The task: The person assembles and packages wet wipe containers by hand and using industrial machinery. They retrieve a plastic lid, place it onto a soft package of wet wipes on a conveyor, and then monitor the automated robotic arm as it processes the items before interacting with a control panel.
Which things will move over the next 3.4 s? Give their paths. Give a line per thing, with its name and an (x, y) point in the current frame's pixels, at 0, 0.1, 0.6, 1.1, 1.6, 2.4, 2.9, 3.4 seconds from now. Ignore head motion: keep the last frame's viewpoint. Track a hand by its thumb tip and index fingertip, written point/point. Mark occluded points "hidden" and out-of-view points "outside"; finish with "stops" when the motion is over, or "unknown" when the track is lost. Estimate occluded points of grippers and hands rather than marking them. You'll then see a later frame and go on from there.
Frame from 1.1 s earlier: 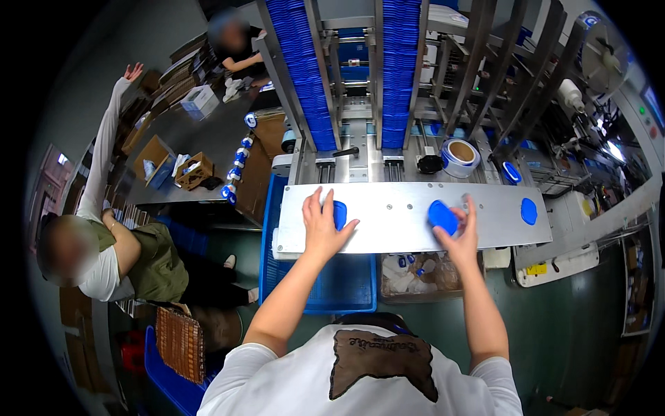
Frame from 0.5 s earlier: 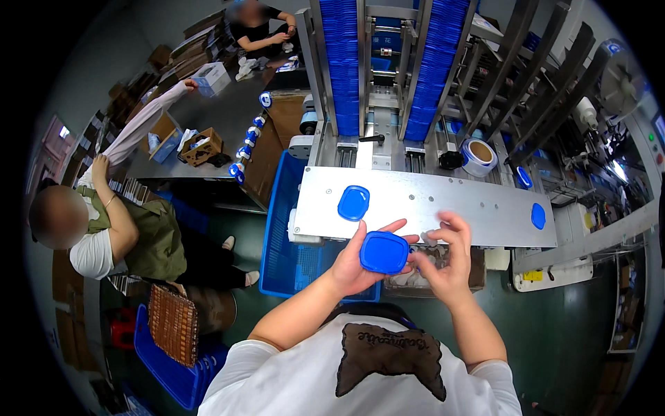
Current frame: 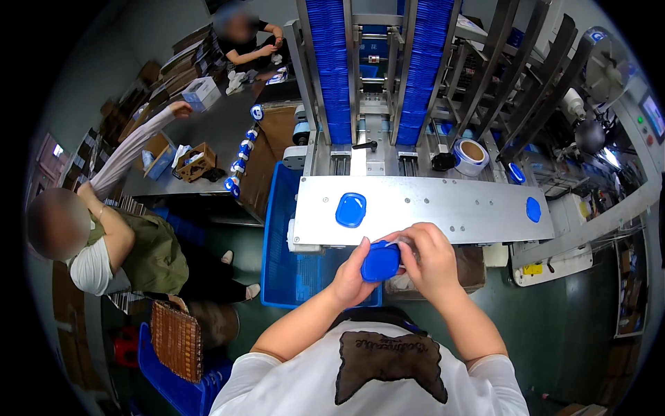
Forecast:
left hand: (364, 236)/(398, 234) (363, 235)/(398, 234) (359, 235)/(393, 232) (363, 234)/(398, 233) (363, 233)/(399, 236) (365, 234)/(405, 245) (361, 234)/(399, 243) (356, 231)/(396, 240)
right hand: (404, 247)/(406, 236) (418, 242)/(421, 232) (401, 249)/(403, 239) (394, 252)/(397, 241) (397, 247)/(402, 238) (413, 246)/(418, 235) (389, 260)/(391, 249) (388, 265)/(390, 257)

